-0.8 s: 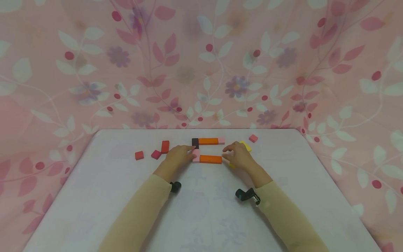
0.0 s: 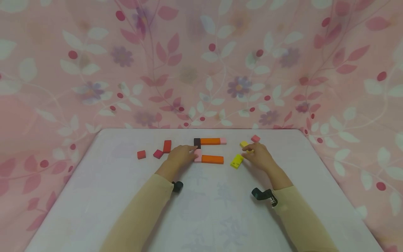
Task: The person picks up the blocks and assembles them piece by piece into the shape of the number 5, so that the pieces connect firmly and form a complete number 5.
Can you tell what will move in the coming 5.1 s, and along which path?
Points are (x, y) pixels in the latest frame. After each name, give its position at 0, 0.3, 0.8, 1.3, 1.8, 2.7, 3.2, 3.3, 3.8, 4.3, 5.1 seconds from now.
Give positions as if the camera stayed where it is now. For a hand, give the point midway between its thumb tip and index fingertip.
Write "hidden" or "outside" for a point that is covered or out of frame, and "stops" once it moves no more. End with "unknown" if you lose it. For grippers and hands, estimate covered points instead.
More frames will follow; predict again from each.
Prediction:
small coral-pink square block: (256, 139) (256, 139) (255, 138) (255, 138) (255, 138) (255, 141) (249, 143) (247, 144) (236, 149) (228, 155) (228, 161)
right hand: (242, 153) (248, 148) (254, 139) (257, 138) (256, 139) (256, 141) (248, 144) (247, 146) (237, 150) (229, 157) (228, 162)

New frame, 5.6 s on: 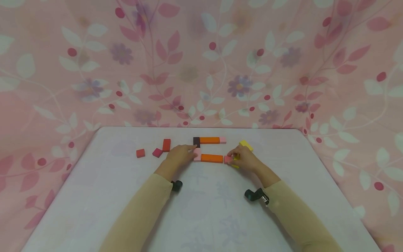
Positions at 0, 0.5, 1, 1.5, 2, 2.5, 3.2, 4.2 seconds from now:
right hand: (226, 161) (226, 160) (226, 160) (225, 160) (226, 159) (225, 160) (226, 159) (236, 157)

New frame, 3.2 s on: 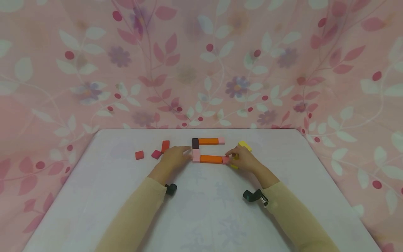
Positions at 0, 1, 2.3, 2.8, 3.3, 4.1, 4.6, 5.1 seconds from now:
bright yellow block with markings: (235, 162) (235, 162) (237, 163) (234, 168) (233, 171) (230, 173) stops
red rectangular block: (166, 146) (166, 146) (169, 154) (173, 161) (180, 169) (184, 173) (188, 175) (193, 176)
left hand: (190, 153) (167, 147) (168, 153) (171, 161) (178, 169) (183, 173) (187, 176) (191, 177)
right hand: (225, 160) (235, 158) (236, 164) (233, 168) (231, 172) stops

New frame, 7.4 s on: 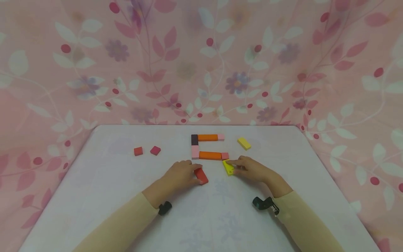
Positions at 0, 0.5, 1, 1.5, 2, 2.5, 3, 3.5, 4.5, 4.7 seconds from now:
red rectangular block: (201, 176) (202, 177) (209, 180) (215, 183) (221, 182) (223, 184) (225, 184) (225, 185) (228, 185) (229, 185)
left hand: (200, 177) (198, 177) (203, 181) (210, 185) (215, 185) (216, 184) (218, 181) (206, 166) (194, 154) (194, 153)
right hand: (229, 169) (229, 169) (229, 169) (228, 169) (229, 168) (229, 170) (230, 174) (223, 184) (227, 186) (228, 186)

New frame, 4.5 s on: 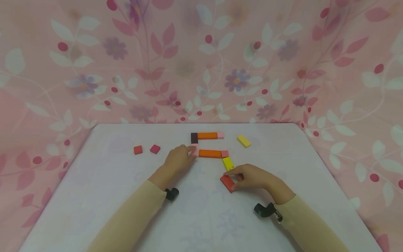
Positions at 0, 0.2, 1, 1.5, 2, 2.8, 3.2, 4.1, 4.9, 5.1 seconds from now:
left hand: (194, 152) (194, 151) (193, 151) (192, 151) (193, 152) (192, 152) (192, 152) (192, 153) (195, 156) (200, 159)
right hand: (227, 185) (228, 185) (229, 184) (228, 185) (226, 184) (242, 154) (247, 143) (244, 142) (246, 145) (246, 145)

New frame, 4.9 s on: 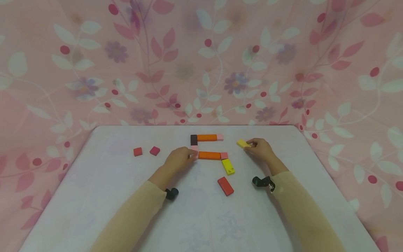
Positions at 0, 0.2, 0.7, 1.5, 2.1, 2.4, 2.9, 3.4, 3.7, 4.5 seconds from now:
red rectangular block: (225, 186) (225, 186) (225, 186) (226, 186) (223, 187) (223, 186) (220, 186) (215, 187) (213, 189) (211, 191)
pale yellow rectangular block: (244, 145) (244, 145) (244, 146) (243, 152) (244, 165) (243, 165) (244, 165) (241, 171) (238, 176) (233, 184)
left hand: (195, 157) (199, 161) (215, 172) (222, 182) (217, 184) (219, 185) (215, 187) (210, 188) (208, 190) (206, 193)
right hand: (245, 147) (245, 147) (245, 148) (244, 154) (245, 159) (243, 163) (243, 168) (240, 173) (238, 178) (231, 187)

